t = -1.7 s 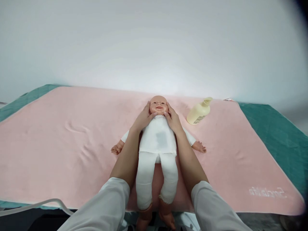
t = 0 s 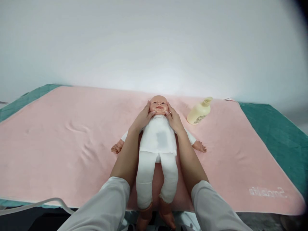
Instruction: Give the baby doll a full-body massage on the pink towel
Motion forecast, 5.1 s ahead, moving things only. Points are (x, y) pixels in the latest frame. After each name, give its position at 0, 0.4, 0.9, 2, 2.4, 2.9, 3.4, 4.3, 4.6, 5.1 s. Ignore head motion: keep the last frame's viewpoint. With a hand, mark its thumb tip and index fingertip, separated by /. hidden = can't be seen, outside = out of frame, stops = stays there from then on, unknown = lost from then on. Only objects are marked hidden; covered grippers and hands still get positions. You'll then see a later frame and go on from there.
left hand: (155, 111)/(149, 99) (159, 113)/(150, 101) (158, 113)/(150, 101) (153, 108)/(148, 97) (126, 137)/(135, 136) (130, 140)/(138, 144) (194, 92)/(197, 100) (201, 91)/(199, 98) (194, 94)/(192, 106) (180, 144)/(172, 123)
right hand: (165, 110)/(167, 101) (160, 113)/(167, 101) (163, 111)/(167, 102) (170, 109)/(175, 102) (182, 133)/(176, 128) (202, 140)/(198, 134) (210, 88)/(203, 91) (207, 91)/(199, 91) (216, 90)/(206, 84) (155, 137)/(160, 121)

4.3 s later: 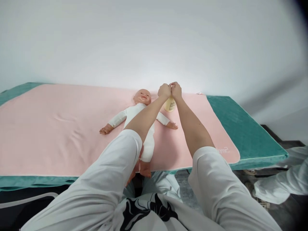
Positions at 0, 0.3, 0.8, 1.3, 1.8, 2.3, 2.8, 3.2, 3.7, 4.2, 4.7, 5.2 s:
left hand: (169, 84)/(169, 89) (162, 85)/(161, 93) (149, 115)/(145, 104) (150, 118)/(142, 105) (132, 102)/(142, 103) (124, 110)/(133, 120) (137, 120)/(141, 128) (137, 117)/(146, 122) (137, 114)/(140, 109) (131, 112)/(134, 107) (132, 113)/(134, 108) (131, 109)/(138, 113)
right hand: (174, 84)/(170, 85) (174, 80)/(170, 77) (132, 114)/(137, 104) (122, 121)/(124, 106) (144, 120)/(143, 109) (138, 119)/(134, 114) (147, 113)/(146, 108) (149, 112)/(147, 107) (149, 118)/(139, 118) (139, 126)/(132, 125) (145, 115)/(143, 110) (147, 114)/(146, 110)

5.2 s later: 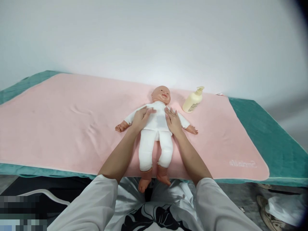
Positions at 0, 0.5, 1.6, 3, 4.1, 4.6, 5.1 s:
left hand: (151, 108)/(156, 112) (163, 127)/(165, 131) (153, 113)/(156, 107) (159, 119)/(164, 117) (148, 111)/(149, 105) (148, 111)/(149, 105) (146, 110)/(148, 105)
right hand: (166, 114)/(163, 108) (166, 115)/(163, 109) (160, 123)/(153, 122) (167, 115)/(165, 110) (160, 123)/(153, 120) (166, 115)/(166, 109) (168, 115)/(166, 110)

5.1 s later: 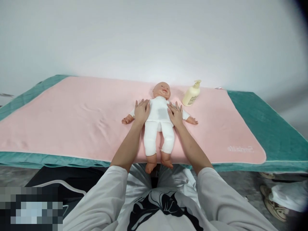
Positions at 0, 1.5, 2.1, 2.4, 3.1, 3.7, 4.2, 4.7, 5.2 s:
left hand: (148, 104)/(150, 100) (142, 117)/(134, 112) (140, 111)/(131, 106) (127, 104)/(129, 106) (147, 103)/(142, 96) (156, 112)/(159, 107) (152, 108)/(150, 102) (126, 103)/(128, 101) (122, 105)/(123, 103)
right hand: (169, 108)/(167, 104) (177, 122)/(180, 116) (179, 114)/(187, 111) unknown

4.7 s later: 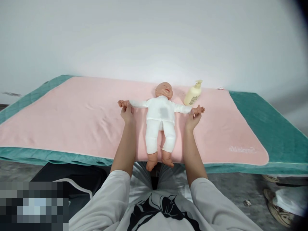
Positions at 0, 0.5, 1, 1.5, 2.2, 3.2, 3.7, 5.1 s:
left hand: (128, 102)/(130, 101) (124, 104)/(125, 103) (147, 106)/(142, 100) (161, 119)/(163, 112) (157, 113)/(154, 105) (120, 105)/(125, 105) (128, 101)/(129, 97) (158, 113)/(156, 105)
right hand: (195, 110)/(199, 106) (199, 111)/(198, 109) (179, 113)/(181, 108) (167, 119)/(165, 115) (175, 114)/(178, 109) (198, 112)/(198, 113) (193, 110)/(196, 107) (173, 114)/(175, 109)

